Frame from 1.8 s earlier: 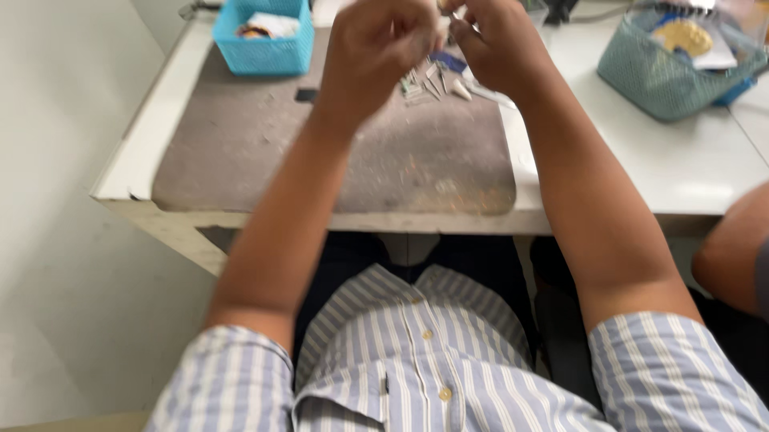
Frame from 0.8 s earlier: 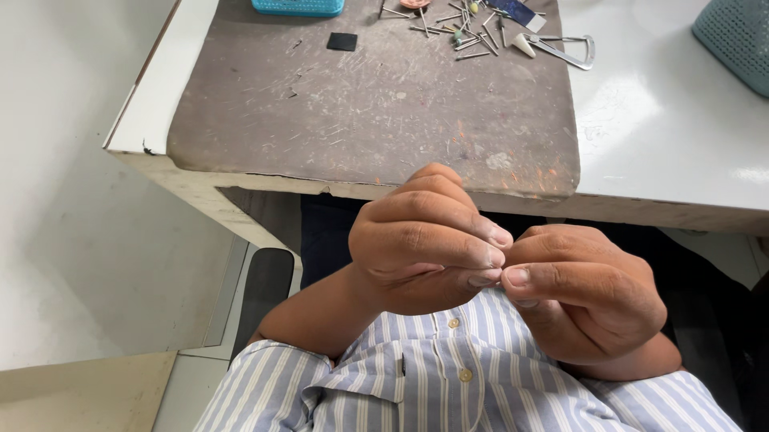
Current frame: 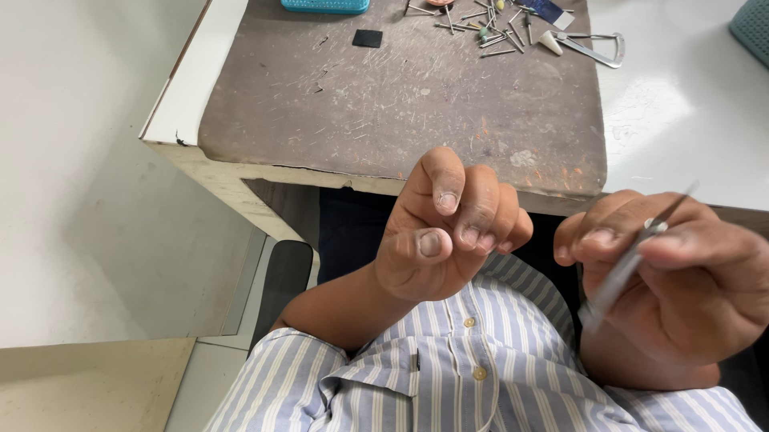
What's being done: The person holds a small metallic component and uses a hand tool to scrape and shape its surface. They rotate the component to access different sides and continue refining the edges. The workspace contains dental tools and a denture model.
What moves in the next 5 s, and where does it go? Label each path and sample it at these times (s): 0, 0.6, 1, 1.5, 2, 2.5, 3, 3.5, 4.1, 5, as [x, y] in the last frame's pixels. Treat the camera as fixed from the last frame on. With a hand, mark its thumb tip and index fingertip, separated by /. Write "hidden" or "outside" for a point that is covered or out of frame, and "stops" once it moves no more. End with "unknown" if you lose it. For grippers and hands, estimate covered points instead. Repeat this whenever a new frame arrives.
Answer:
silver craft knife: [627, 264] [631, 304] [636, 312] [630, 319] [641, 320] [650, 328] [654, 321] [651, 316] [654, 308] [655, 304]
left hand: [443, 239]/[441, 211] [461, 258]/[445, 215] [473, 270]/[458, 213] [481, 259]/[469, 222] [492, 261]/[472, 221] [511, 269]/[471, 229] [511, 279]/[471, 235] [508, 276]/[472, 231] [494, 268]/[476, 218] [489, 258]/[474, 212]
right hand: [651, 266]/[651, 253] [624, 303]/[599, 251] [574, 313]/[590, 282] [559, 310]/[586, 284] [561, 307]/[592, 283] [569, 307]/[607, 282] [572, 298]/[617, 279] [569, 310]/[595, 285] [572, 306]/[593, 279] [575, 303]/[594, 281]

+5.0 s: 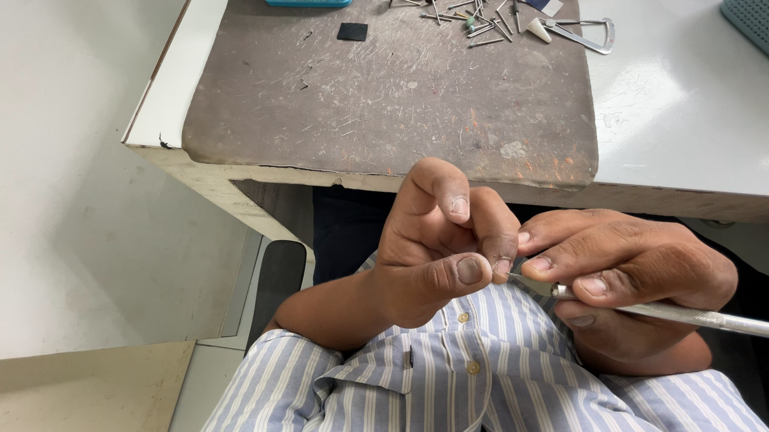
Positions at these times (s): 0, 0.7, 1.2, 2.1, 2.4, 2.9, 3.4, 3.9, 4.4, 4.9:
silver craft knife: [642, 307] [649, 306] [657, 310] [666, 312] [657, 315] [656, 312] [657, 311] [660, 309] [658, 310] [674, 299]
left hand: [473, 262]/[458, 215] [493, 279]/[461, 249] [491, 284]/[468, 256] [481, 266]/[453, 244] [489, 273]/[462, 245] [491, 275]/[465, 244] [490, 276]/[469, 241] [491, 281]/[470, 247] [491, 280]/[473, 240] [487, 279]/[466, 241]
right hand: [562, 306]/[580, 284] [576, 306]/[594, 284] [575, 303]/[595, 287] [585, 302]/[604, 285] [578, 307]/[595, 291] [572, 302]/[599, 288] [569, 300]/[594, 289] [572, 301]/[599, 287] [573, 303]/[593, 288] [601, 301]/[615, 294]

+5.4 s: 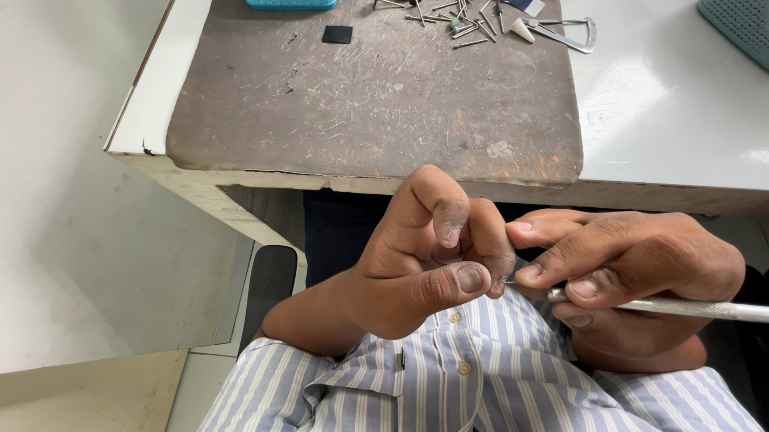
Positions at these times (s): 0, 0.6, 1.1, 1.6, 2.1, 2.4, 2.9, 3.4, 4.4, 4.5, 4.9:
silver craft knife: [640, 304] [635, 307] [633, 308] [650, 295] [625, 314] [604, 313] [604, 315] [619, 308] [590, 328] [589, 331] [593, 340]
left hand: [473, 270]/[450, 235] [472, 268]/[446, 241] [471, 270]/[450, 237] [465, 293]/[446, 233] [437, 290]/[435, 205] [443, 273]/[434, 207] [444, 270]/[437, 208] [431, 248]/[406, 185] [455, 253]/[384, 223] [456, 255]/[382, 226] [469, 271]/[386, 259]
right hand: [560, 302]/[583, 286] [554, 302]/[574, 288] [549, 309]/[571, 291] [592, 292]/[599, 271] [550, 311]/[567, 282] [536, 303]/[562, 282] [529, 300]/[554, 279] [545, 304]/[563, 272] [513, 315]/[536, 287] [512, 320]/[537, 289] [516, 319]/[550, 295]

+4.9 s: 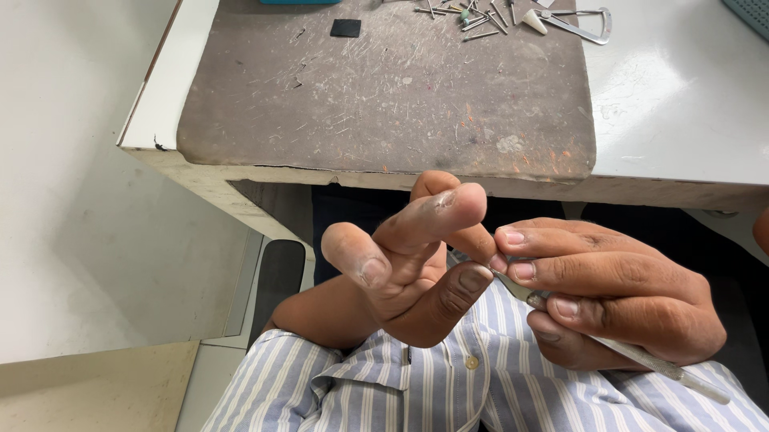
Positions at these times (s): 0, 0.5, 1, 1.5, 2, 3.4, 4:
left hand: [476, 269]/[391, 257] [477, 274]/[390, 262] [475, 274]/[392, 263] [483, 273]/[401, 260] [484, 274]/[409, 273] [473, 264]/[406, 216] [469, 260]/[409, 212]

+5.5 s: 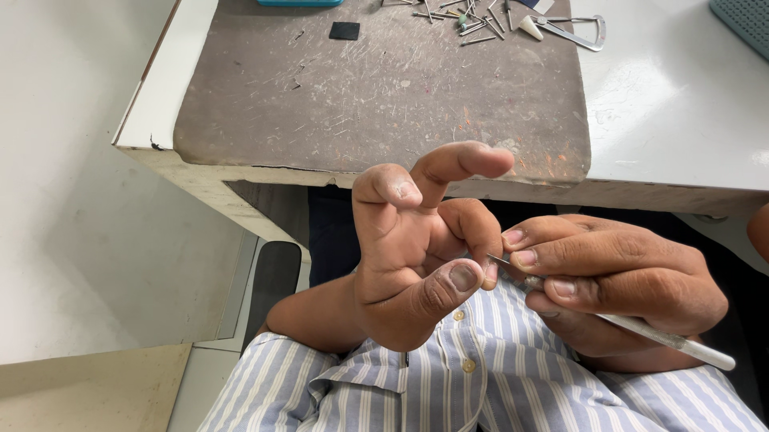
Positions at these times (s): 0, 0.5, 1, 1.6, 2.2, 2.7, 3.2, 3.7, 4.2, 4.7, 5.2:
silver craft knife: [608, 317] [610, 316] [609, 318] [601, 323] [627, 319] [624, 317] [623, 313] [617, 316] [609, 325] [605, 330] [625, 306]
left hand: [463, 267]/[415, 187] [469, 270]/[422, 181] [475, 273]/[432, 184] [479, 275]/[439, 193] [465, 267]/[427, 185] [467, 269]/[432, 185] [469, 269]/[441, 187] [466, 275]/[442, 192] [464, 273]/[440, 191] [467, 272]/[449, 193] [480, 278]/[455, 188]
right hand: [523, 299]/[560, 279] [530, 307]/[560, 285] [525, 305]/[560, 284] [525, 308]/[554, 286] [543, 309]/[573, 282] [544, 314]/[568, 286] [547, 311]/[571, 289] [544, 316]/[567, 290] [531, 323]/[563, 298] [525, 322]/[560, 299] [584, 322]/[575, 280]

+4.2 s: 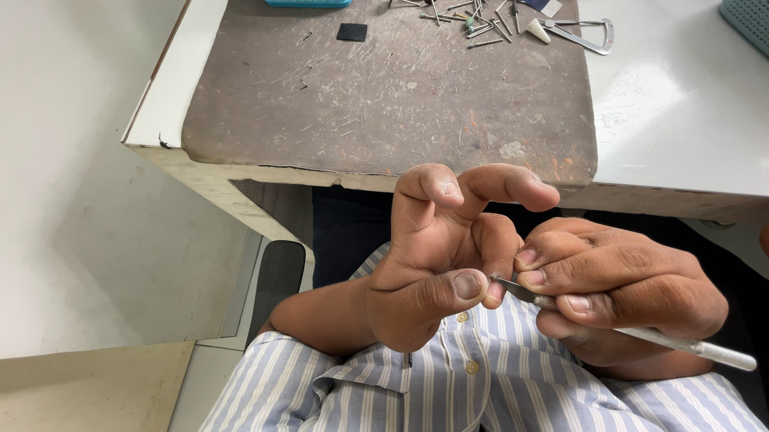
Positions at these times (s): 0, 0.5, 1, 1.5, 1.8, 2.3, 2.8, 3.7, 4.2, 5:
silver craft knife: [620, 326] [616, 331] [636, 308] [640, 309] [632, 311] [627, 312] [625, 314] [603, 297] [575, 285] [571, 274]
left hand: [477, 273]/[455, 192] [479, 271]/[464, 193] [491, 278]/[469, 189] [481, 277]/[420, 201] [479, 277]/[414, 211] [478, 277]/[418, 200] [478, 280]/[424, 206] [476, 276]/[431, 201] [489, 289]/[481, 202] [493, 299]/[454, 190]
right hand: [541, 323]/[574, 299] [535, 322]/[571, 300] [595, 323]/[586, 282] [617, 320]/[599, 276] [562, 305]/[582, 281] [551, 302]/[573, 282] [545, 304]/[570, 283] [544, 307]/[542, 263] [487, 271]/[510, 248] [493, 278]/[531, 244]

